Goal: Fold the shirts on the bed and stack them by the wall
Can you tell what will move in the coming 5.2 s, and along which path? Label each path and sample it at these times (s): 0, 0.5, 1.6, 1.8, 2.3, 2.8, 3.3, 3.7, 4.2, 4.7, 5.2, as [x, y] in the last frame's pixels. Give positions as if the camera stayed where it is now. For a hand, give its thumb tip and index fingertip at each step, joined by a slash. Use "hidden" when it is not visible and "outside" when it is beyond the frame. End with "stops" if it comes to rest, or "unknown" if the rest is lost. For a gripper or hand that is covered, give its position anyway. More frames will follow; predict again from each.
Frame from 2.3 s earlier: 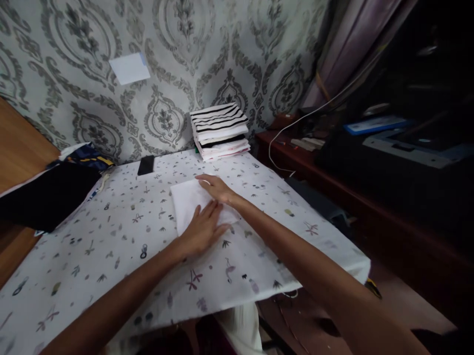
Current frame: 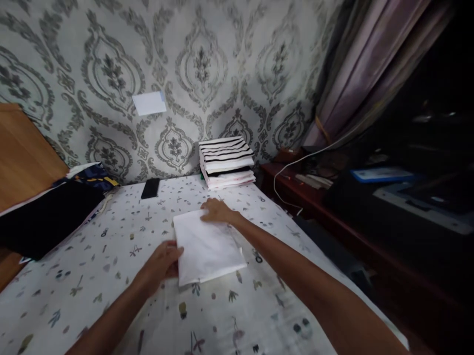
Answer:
white shirt: [207, 246] [194, 238] [227, 145] [229, 146] [227, 145] [223, 148] stops
black shirt: [49, 217] [49, 217] hidden hidden [50, 208] [56, 205] [125, 261] [120, 272] [83, 286] [134, 310] [151, 308]
left hand: [191, 249]/[185, 248] [162, 233]/[167, 232] unknown
right hand: [203, 218]/[201, 210] [212, 221]/[210, 219] [248, 145]/[248, 138] [229, 147]/[228, 140] [218, 158]/[216, 154] [194, 206]/[190, 205] [172, 240]/[166, 237] [175, 246]/[161, 245] [168, 236]/[164, 240] [219, 236]/[227, 248] [210, 262]/[201, 252]

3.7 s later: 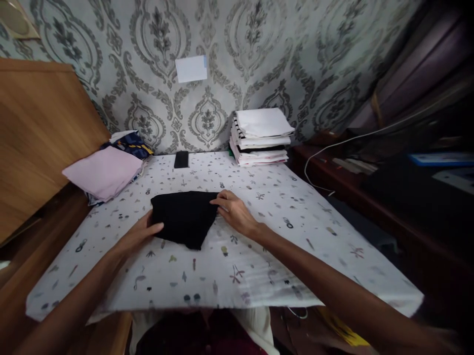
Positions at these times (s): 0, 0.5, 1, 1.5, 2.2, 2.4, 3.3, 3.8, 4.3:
black shirt: [185, 216] [175, 225] [199, 242] [207, 249] [209, 196] [208, 193] [208, 232] [199, 228] [199, 234]
left hand: [165, 221]/[168, 207] [154, 201]/[157, 196] [142, 182]/[134, 190] [141, 234]/[148, 222] [152, 183]/[146, 180] [166, 203]/[163, 200] unknown
right hand: [221, 206]/[207, 204] [231, 190]/[226, 194] [264, 201]/[269, 211] [249, 223]/[239, 215] [254, 180]/[258, 175] [246, 204]/[242, 197] [267, 265]/[262, 267] [268, 261]/[269, 247] [261, 222]/[254, 209]

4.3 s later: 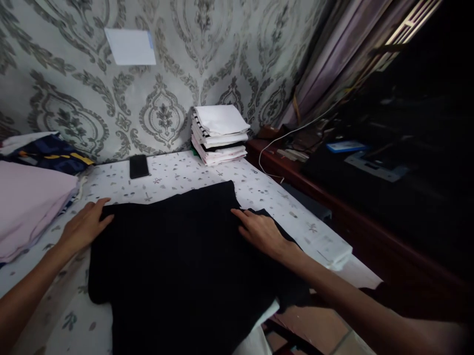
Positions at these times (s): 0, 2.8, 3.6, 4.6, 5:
black shirt: [181, 264] [206, 268] [201, 252] [197, 255] [203, 254]
right hand: [242, 226]/[232, 213] [298, 250]/[288, 249] [220, 182]/[220, 174] [237, 249]/[225, 228] [269, 274]/[251, 256]

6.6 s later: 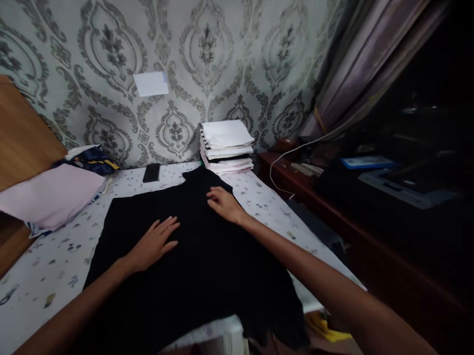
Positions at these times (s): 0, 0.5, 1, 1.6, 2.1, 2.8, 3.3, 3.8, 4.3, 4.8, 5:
black shirt: [187, 254] [184, 243] [183, 246] [174, 257] [177, 257] [182, 256] [184, 257] [187, 259] [186, 259] [180, 256] [179, 254]
left hand: [176, 241]/[179, 224] [133, 197]/[133, 191] [128, 198]/[128, 199] [111, 225]/[119, 221] [109, 223]/[115, 219] [111, 212]/[107, 207] [106, 218]/[116, 212] [171, 214]/[170, 200] [151, 215]/[151, 205] [121, 214]/[127, 211] [120, 214]/[127, 211]
right hand: [209, 200]/[205, 196] [196, 175]/[197, 168] [199, 170]/[198, 167] [229, 223]/[222, 220] [231, 187]/[233, 193] [227, 184]/[229, 185] [229, 184]/[229, 181] [198, 204]/[195, 195] [208, 199]/[207, 192] [226, 223]/[214, 215] [229, 215]/[222, 221]

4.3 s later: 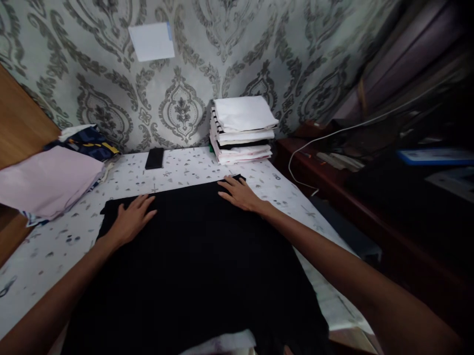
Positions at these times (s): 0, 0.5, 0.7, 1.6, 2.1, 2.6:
left hand: [154, 209]/[155, 197] [122, 208]/[128, 203] [120, 207]/[128, 203] [131, 211]/[130, 205] [137, 213]/[135, 197] [130, 221]/[126, 204]
right hand: [219, 193]/[218, 184] [240, 223]/[226, 213] [244, 214]/[235, 220] [232, 194]/[227, 192] [225, 190]/[224, 178] [234, 220]/[226, 207]

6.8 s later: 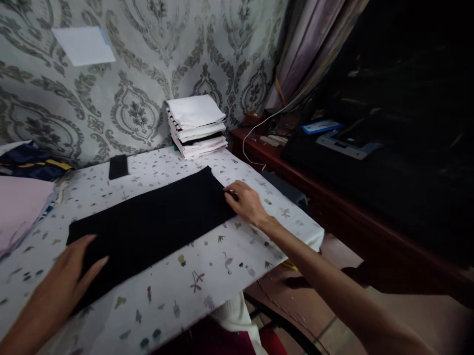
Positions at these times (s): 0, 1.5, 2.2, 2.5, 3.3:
left hand: [110, 257]/[105, 228] [62, 254]/[68, 251] [72, 259]/[68, 254] [68, 266]/[64, 257] [104, 266]/[109, 246]
right hand: [226, 195]/[221, 191] [112, 283]/[106, 277] [72, 341]/[73, 324] [71, 337]/[67, 318] [231, 197]/[235, 199]

